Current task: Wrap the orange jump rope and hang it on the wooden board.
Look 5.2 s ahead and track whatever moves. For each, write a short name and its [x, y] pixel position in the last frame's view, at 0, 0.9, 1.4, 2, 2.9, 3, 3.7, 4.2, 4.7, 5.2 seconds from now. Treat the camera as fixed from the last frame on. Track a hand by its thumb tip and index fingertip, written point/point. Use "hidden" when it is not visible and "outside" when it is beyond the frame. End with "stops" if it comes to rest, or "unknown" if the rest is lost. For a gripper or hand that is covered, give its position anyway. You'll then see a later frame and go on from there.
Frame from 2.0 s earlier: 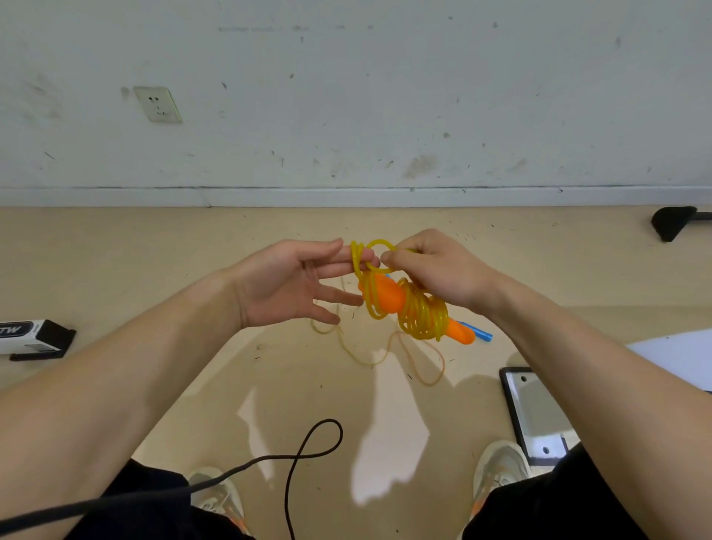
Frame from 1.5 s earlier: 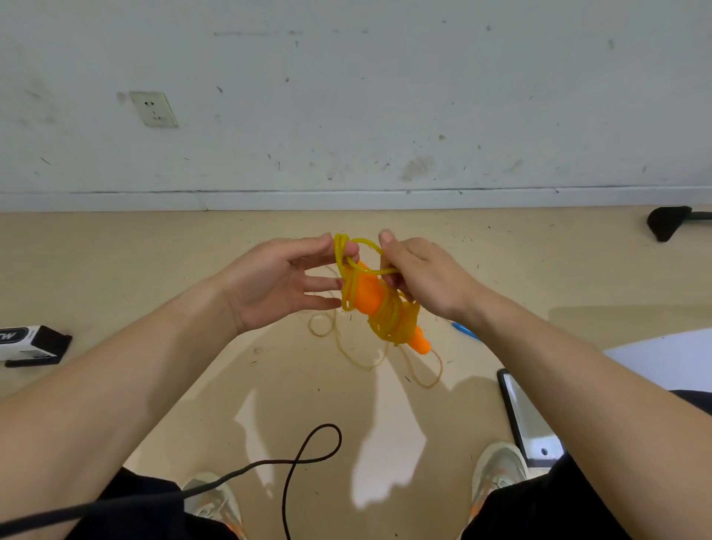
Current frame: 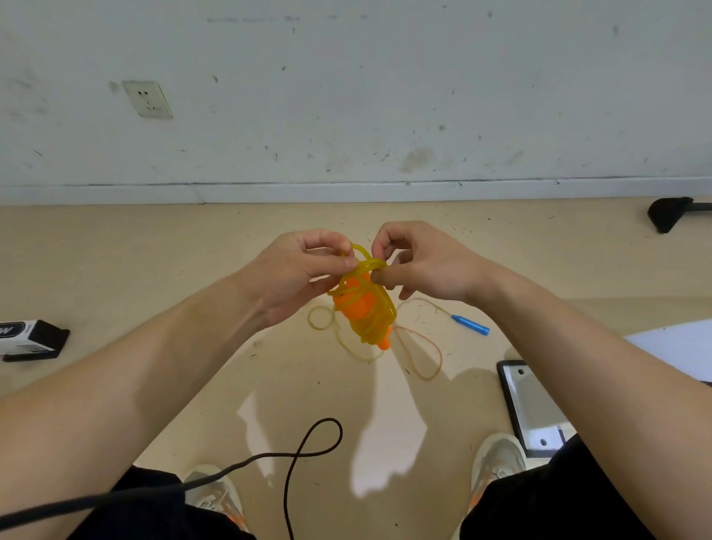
orange-handled jump rope with yellow cord: [366, 306] [370, 313] [356, 312] [361, 328] [342, 328] [360, 321] [366, 255] [364, 27] hidden hidden
left hand: [357, 269]/[351, 258] [346, 248]/[347, 246] [352, 262]/[353, 261] [350, 281]/[351, 274] [355, 272]/[364, 266] [355, 266]/[364, 261] [358, 188]/[357, 182] outside unknown
right hand: [374, 276]/[374, 264] [350, 264]/[362, 271] [349, 278]/[355, 275] [357, 302]/[380, 317] [338, 304]/[339, 309] [354, 283]/[346, 297] [362, 180]/[356, 191] outside unknown

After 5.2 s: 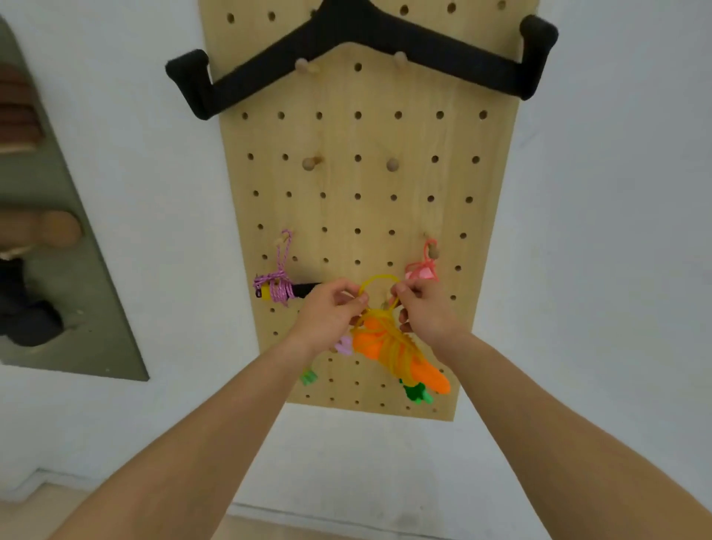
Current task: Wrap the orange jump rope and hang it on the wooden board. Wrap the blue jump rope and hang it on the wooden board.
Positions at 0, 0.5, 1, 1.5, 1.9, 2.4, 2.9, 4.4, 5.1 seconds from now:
orange-handled jump rope with yellow cord: [394, 347] [331, 226] [322, 212] [319, 215] [319, 215] [319, 215] hidden hidden hidden
left hand: [368, 294]/[366, 299] [296, 170]/[297, 172] [298, 166]/[301, 164] [289, 200]/[294, 202] [314, 289]/[305, 293] [308, 447]/[302, 435] outside outside outside
right hand: [400, 286]/[392, 300] [335, 166]/[327, 177] [325, 160]/[321, 165] [349, 189]/[350, 189] [384, 277]/[385, 265] [357, 438]/[366, 418] outside/[354, 539] outside outside

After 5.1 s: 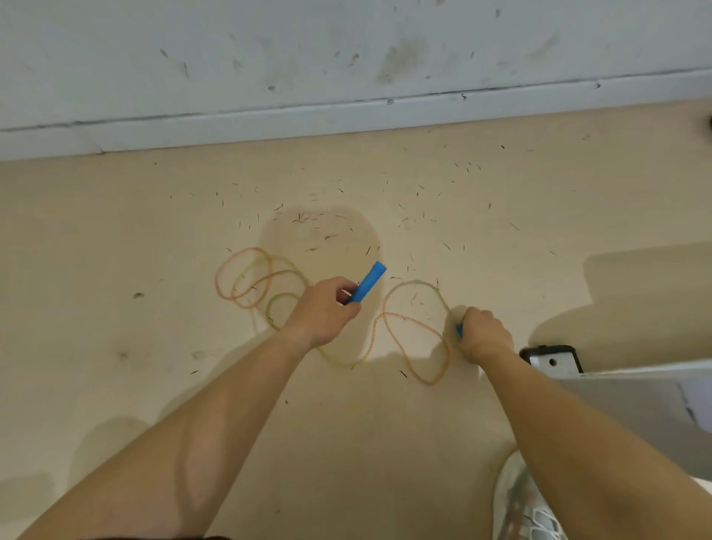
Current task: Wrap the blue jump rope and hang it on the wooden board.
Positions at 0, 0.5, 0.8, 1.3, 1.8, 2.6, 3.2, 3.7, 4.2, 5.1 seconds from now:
blue-handled jump rope with tan cord: [367, 306] [341, 325] hidden hidden hidden hidden hidden hidden hidden hidden
left hand: [358, 302]/[361, 289] [328, 261]/[333, 242] [286, 348]/[314, 301] [321, 400]/[306, 258] [181, 232]/[273, 274] [276, 375]/[319, 436] [278, 376]/[327, 463] [233, 338]/[253, 413] [203, 297]/[258, 299] [197, 310]/[210, 238]
right hand: [468, 332]/[470, 324] [360, 253]/[350, 268] [322, 241]/[275, 331] [297, 291]/[271, 327] [206, 322]/[181, 309] [235, 322]/[307, 408] [316, 356]/[311, 362] [285, 271]/[309, 316] [257, 351]/[254, 384] [220, 354]/[176, 375]

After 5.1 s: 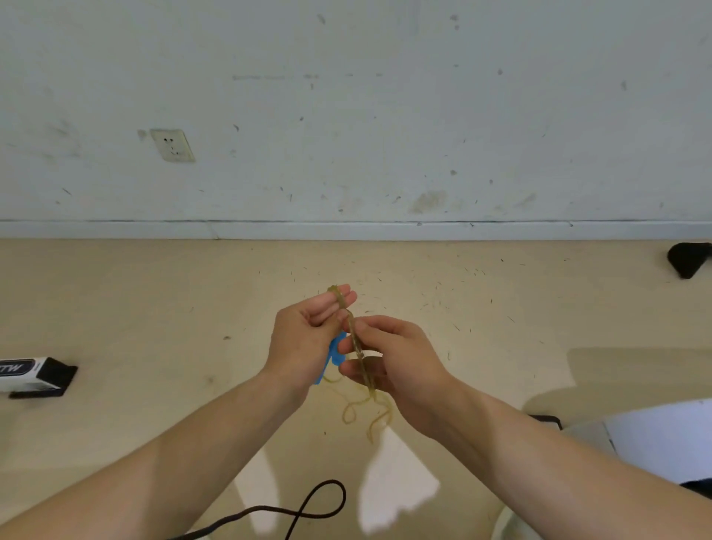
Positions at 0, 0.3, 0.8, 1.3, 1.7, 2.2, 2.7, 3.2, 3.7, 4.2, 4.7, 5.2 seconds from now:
blue-handled jump rope with tan cord: [343, 352] [354, 354] [340, 340] [347, 310] [352, 355] [346, 355] [348, 318] [350, 327] [346, 313] [356, 368] [349, 341] [340, 314]
left hand: [341, 314]/[351, 288] [343, 326]/[356, 290] [360, 308]/[350, 290] [322, 292]/[321, 276] [342, 323]/[357, 301] [340, 332]/[351, 308] [332, 301]/[327, 288] [344, 316]/[322, 305] [333, 301]/[332, 289] [350, 353]/[358, 330] [342, 322]/[346, 300] [330, 298]/[318, 280]
right hand: [357, 325]/[340, 331] [351, 329]/[343, 331] [347, 339]/[341, 353] [350, 343]/[341, 369] [371, 322]/[369, 343] [373, 322]/[362, 340] [358, 346]/[332, 309] [333, 387]/[340, 316] [365, 352]/[365, 369] [373, 341]/[369, 357] [367, 325]/[365, 337] [349, 346]/[333, 340]

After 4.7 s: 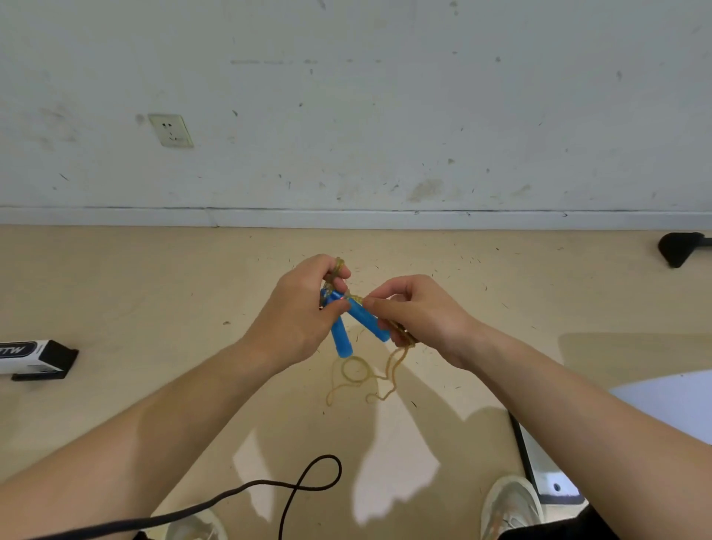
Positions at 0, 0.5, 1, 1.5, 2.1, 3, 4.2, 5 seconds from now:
blue-handled jump rope with tan cord: [349, 315] [340, 289] [340, 280] [350, 283] [364, 324] [351, 337] [340, 281] [351, 322]
left hand: [342, 298]/[346, 276] [331, 275]/[319, 257] [338, 274]/[314, 261] [344, 271]/[336, 257] [357, 317]/[357, 294] [345, 330]/[358, 307] [335, 269]/[317, 263] [354, 317]/[350, 285]
right hand: [366, 300]/[364, 311] [349, 320]/[333, 315] [362, 362]/[344, 307] [357, 317]/[380, 340] [380, 306]/[379, 307] [383, 319]/[392, 349] [342, 339]/[336, 361] [381, 312]/[370, 325]

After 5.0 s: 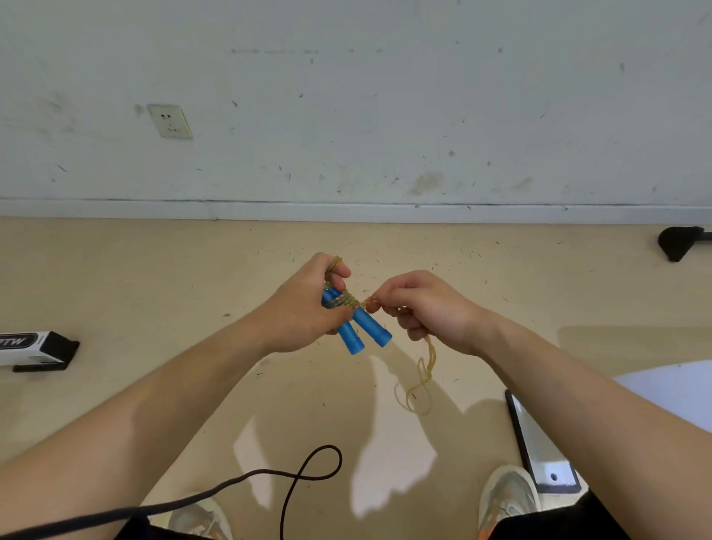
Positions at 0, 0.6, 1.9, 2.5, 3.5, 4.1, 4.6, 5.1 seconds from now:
blue-handled jump rope with tan cord: [352, 312] [335, 278] [357, 311] [356, 321] [341, 294] [363, 306] [365, 324] [359, 325]
left hand: [355, 307]/[351, 275] [334, 272]/[315, 247] [365, 315]/[359, 276] [365, 327]/[364, 286] [352, 287]/[315, 275] [364, 294]/[350, 271] [377, 332]/[374, 286] [366, 333]/[366, 293]
right hand: [382, 302]/[371, 314] [359, 295]/[333, 288] [374, 313]/[371, 322] [375, 308]/[404, 324] [342, 319]/[347, 345] [358, 328]/[386, 341] [376, 318]/[378, 330] [386, 317]/[372, 327]

